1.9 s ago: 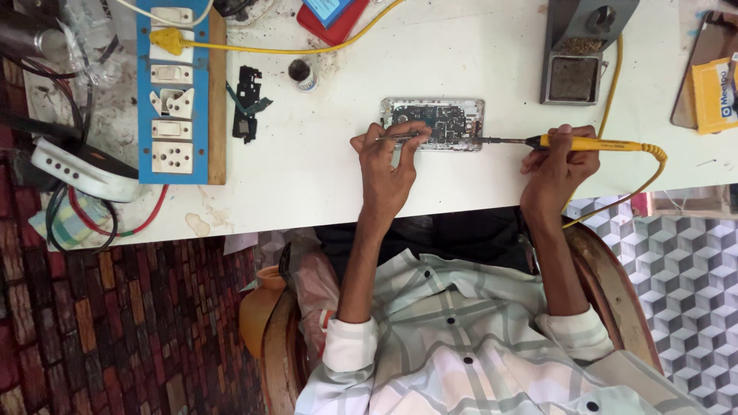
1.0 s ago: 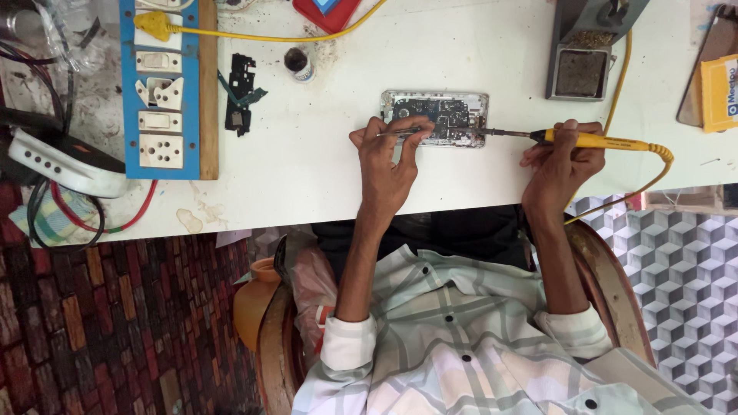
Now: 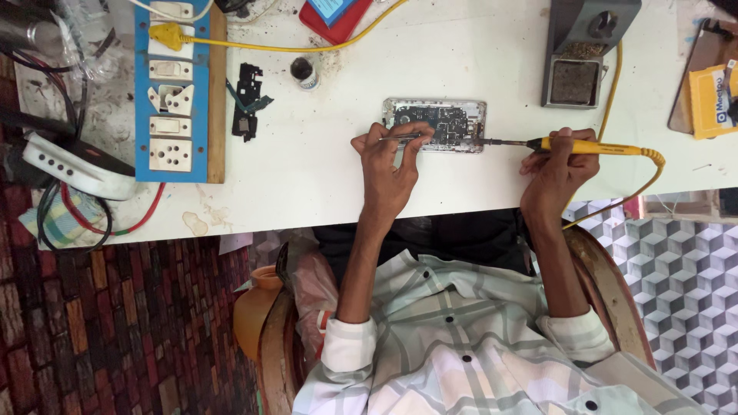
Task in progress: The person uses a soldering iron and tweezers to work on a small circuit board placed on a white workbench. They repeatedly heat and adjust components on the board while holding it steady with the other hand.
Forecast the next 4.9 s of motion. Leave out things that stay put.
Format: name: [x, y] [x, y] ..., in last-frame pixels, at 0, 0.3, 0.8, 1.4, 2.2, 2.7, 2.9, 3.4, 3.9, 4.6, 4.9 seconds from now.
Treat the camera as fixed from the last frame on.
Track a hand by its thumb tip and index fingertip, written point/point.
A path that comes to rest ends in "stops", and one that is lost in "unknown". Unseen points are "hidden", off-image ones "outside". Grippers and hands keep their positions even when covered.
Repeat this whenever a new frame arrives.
metal tweezers: [400, 136] [399, 136] [399, 137] [398, 135] [400, 134] [399, 134] [398, 134] [396, 133] [400, 133] [401, 131] [384, 130]
left hand: [422, 137]/[418, 155] [420, 138]/[424, 147] [422, 138]/[426, 143] [421, 137]/[426, 134] [421, 136]/[424, 143] [421, 135]/[426, 140] [420, 135]/[426, 136] [420, 135]/[425, 136] [420, 134]/[426, 135] [420, 131]/[426, 138] [392, 116]/[401, 121]
right hand: [568, 128]/[561, 142] [565, 127]/[556, 143] [567, 129]/[562, 144] [567, 131]/[563, 143] [572, 134]/[565, 148] [572, 134]/[565, 148] [575, 132]/[565, 148] [577, 132]/[567, 147] [575, 133]/[566, 150] [586, 122]/[574, 144] [585, 124]/[573, 144]

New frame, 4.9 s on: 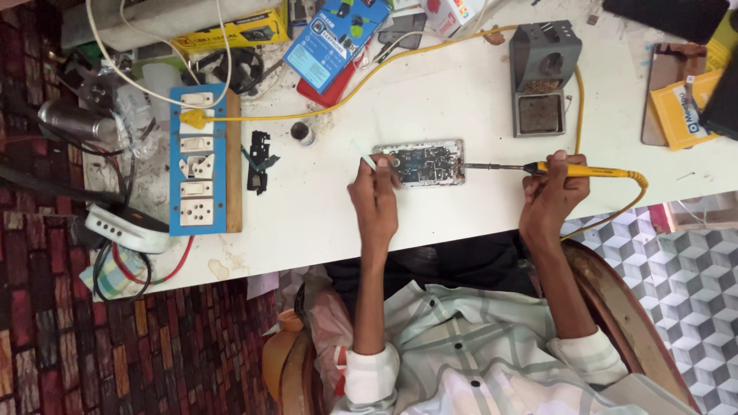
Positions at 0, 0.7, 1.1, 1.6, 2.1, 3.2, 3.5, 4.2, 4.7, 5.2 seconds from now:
metal tweezers: [378, 171] [379, 169] [391, 168] [402, 171] [396, 172] [387, 168] [389, 168] [392, 171] [393, 172] [397, 175]
left hand: [383, 158]/[393, 162] [404, 179]/[388, 185] [394, 167]/[407, 171] [400, 167]/[404, 177] [402, 169]/[409, 173] [398, 165]/[408, 164] [400, 164]/[410, 166] [406, 171]/[414, 178] [408, 170]/[410, 176] [406, 173]/[411, 183]

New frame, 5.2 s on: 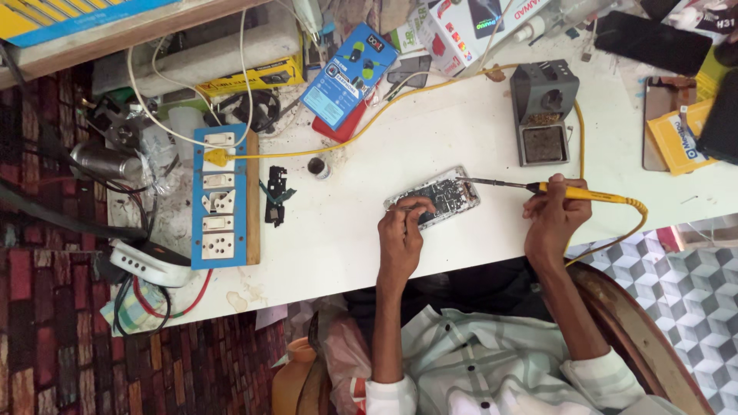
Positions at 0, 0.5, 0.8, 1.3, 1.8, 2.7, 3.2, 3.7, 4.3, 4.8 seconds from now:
left hand: [415, 205]/[420, 215] [415, 205]/[427, 205] [414, 207]/[426, 202] [414, 209]/[428, 204] [413, 209]/[424, 205] [415, 206]/[421, 207] [416, 208]/[421, 208] [416, 207]/[420, 207] [416, 210]/[427, 198] [414, 209]/[422, 203]
right hand: [558, 174]/[551, 188] [555, 173]/[551, 190] [557, 176]/[552, 191] [556, 176]/[552, 191] [563, 180]/[563, 199] [545, 182]/[549, 194] stops

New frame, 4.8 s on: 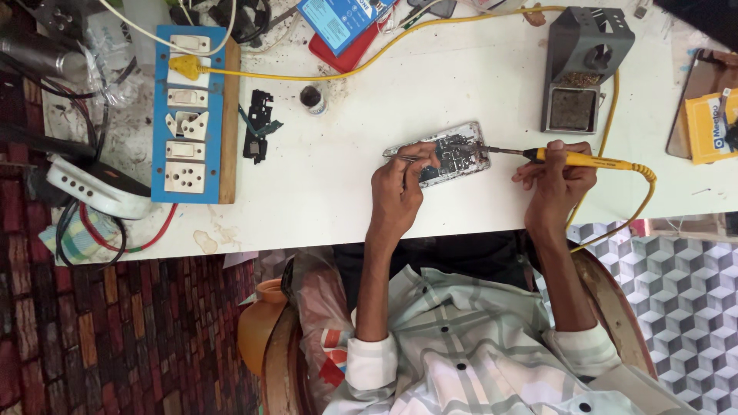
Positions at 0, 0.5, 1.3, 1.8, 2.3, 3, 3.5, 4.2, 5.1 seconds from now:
metal tweezers: [407, 157] [407, 157] [407, 157] [405, 156] [406, 154] [404, 152] [398, 144] [403, 146] [408, 147]
right hand: [559, 142]/[557, 157] [556, 139]/[553, 154] [553, 136]/[546, 153] [566, 143]/[562, 158] [565, 142]/[561, 157] [566, 144]/[568, 156] [567, 142]/[562, 157] [575, 142]/[563, 159] [553, 139]/[551, 154]

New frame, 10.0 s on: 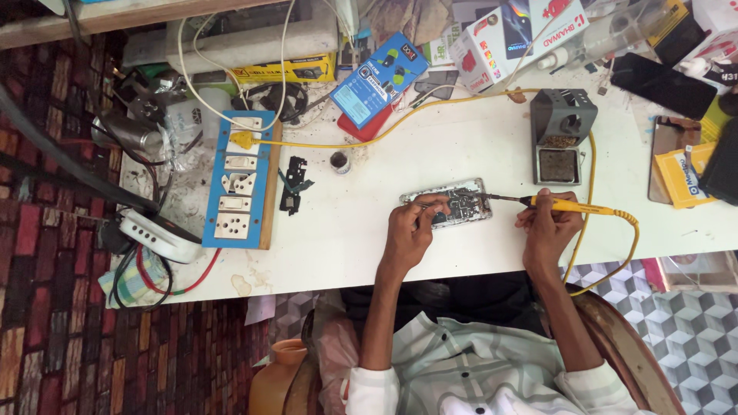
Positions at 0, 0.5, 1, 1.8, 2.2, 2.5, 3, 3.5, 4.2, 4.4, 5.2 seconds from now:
right hand: [545, 189]/[544, 202] [547, 189]/[545, 202] [549, 190]/[548, 205] [547, 188]/[546, 202] [546, 190]/[544, 202] [543, 193]/[540, 204] [541, 191]/[540, 201] [545, 191]/[543, 204] [544, 191]/[540, 205] [541, 191]/[539, 203] [530, 191]/[529, 200]

